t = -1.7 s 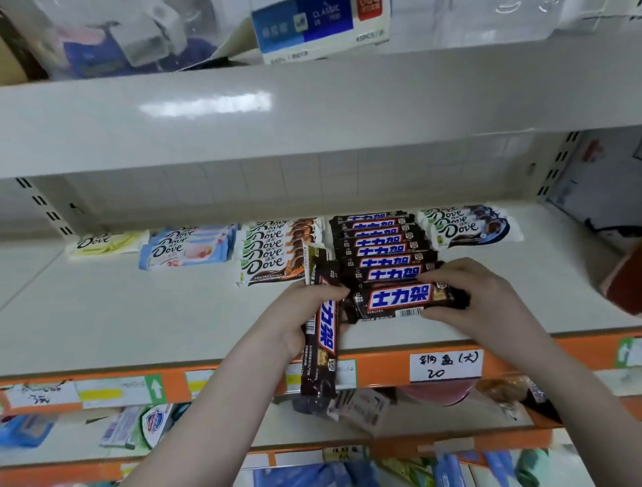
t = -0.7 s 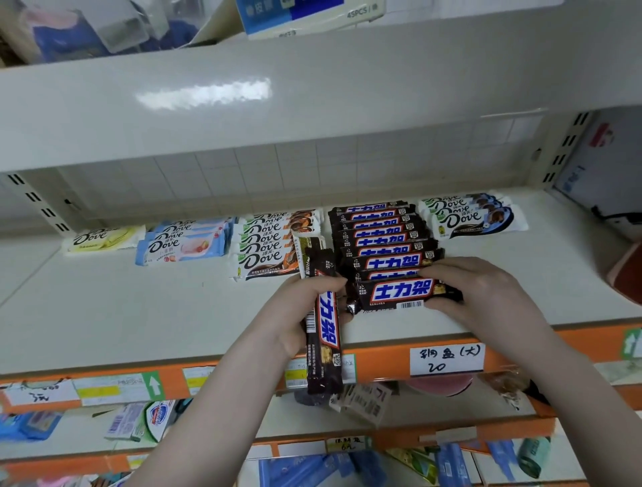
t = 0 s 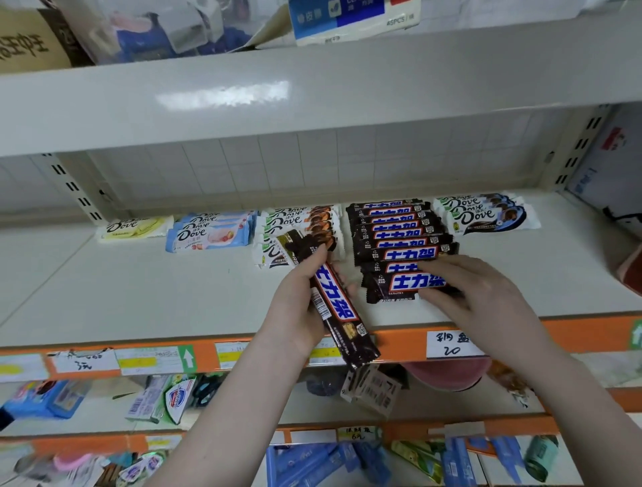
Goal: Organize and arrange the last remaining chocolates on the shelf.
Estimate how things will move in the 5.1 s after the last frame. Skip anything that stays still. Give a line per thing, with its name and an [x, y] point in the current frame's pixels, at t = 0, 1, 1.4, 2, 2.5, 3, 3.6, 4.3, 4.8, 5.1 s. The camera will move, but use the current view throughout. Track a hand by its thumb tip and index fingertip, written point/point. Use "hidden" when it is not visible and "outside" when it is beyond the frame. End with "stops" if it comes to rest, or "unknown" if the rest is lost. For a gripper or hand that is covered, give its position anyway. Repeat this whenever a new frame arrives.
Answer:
brown Snickers bar: [338, 301] [420, 294] [439, 303] [425, 297] [423, 294] [428, 298] stops
white and blue Dove chocolate bar: [292, 248] [352, 300] [367, 301] [360, 279] [353, 276] [376, 254] [417, 253] [461, 269] [496, 271] [505, 243]
left hand: [333, 247]/[340, 260] [390, 283]/[387, 279] [398, 306]/[391, 291] [384, 293]/[372, 273] [374, 264]/[371, 262] [361, 208]/[388, 224] [410, 238]/[408, 232] [455, 280]/[462, 270] [471, 269]/[488, 252] [484, 259]/[492, 231]
right hand: [423, 294]/[419, 265] [461, 306]/[449, 279] [477, 293]/[464, 273] [455, 296]/[452, 276] [455, 292]/[450, 270] [462, 265]/[452, 252] [466, 270]/[463, 260] [493, 233]/[514, 219] [520, 293]/[504, 246] [524, 253]/[512, 217]

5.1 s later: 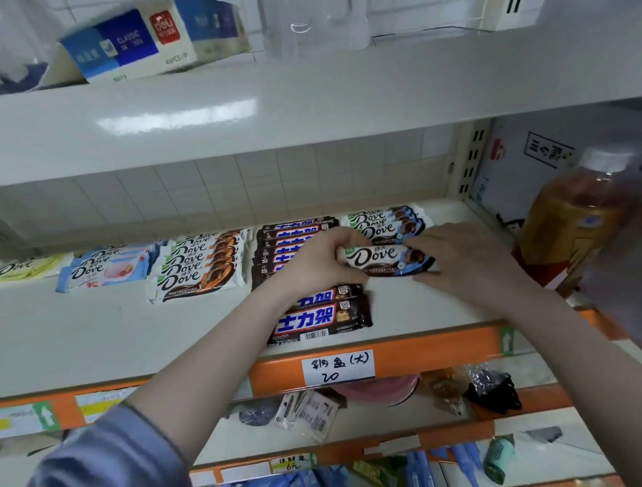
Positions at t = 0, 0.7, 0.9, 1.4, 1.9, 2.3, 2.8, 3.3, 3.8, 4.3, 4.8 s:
white and blue Dove chocolate bar: [386, 259] [387, 241] [388, 240] [387, 241] [387, 241] [386, 241] [390, 241] [403, 239] stops
left hand: [366, 277]/[373, 249] [365, 251]/[369, 225] [365, 250]/[370, 225] [375, 242]/[364, 214] [370, 239]/[360, 213] [353, 239]/[356, 227] [358, 246]/[364, 229] [292, 267]/[283, 249] [282, 291]/[271, 263] [289, 270]/[281, 245] [248, 275]/[237, 248]
right hand: [407, 267]/[396, 232] [409, 244]/[398, 226] [413, 240]/[401, 223] [403, 238]/[399, 221] [406, 238]/[401, 220] [405, 240]/[397, 222] [414, 240]/[410, 223] [356, 264]/[353, 252] [322, 285]/[318, 259] [316, 265]/[316, 252] [292, 269]/[293, 255]

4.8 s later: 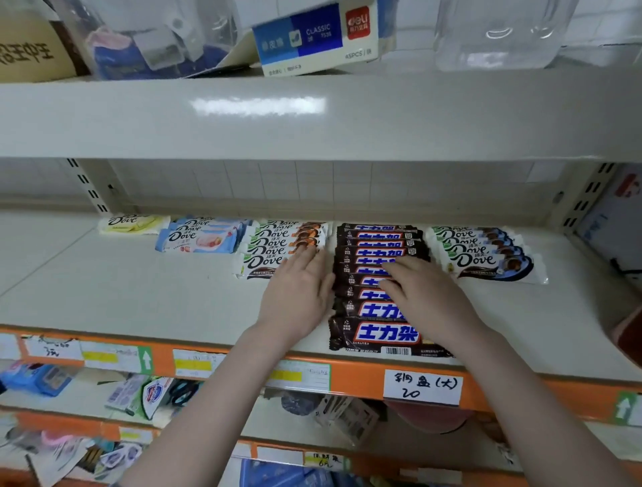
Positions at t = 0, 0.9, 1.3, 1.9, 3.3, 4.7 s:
left hand: [333, 271]/[323, 242] [254, 272]/[252, 233] [270, 263]/[263, 222] [272, 261]/[268, 225] [252, 270]/[265, 246] [186, 245]/[195, 218]
right hand: [379, 275]/[378, 259] [286, 225]/[289, 227] [301, 227]/[299, 227] [309, 224]/[302, 219] [290, 259]/[288, 241] [217, 235]/[228, 234]

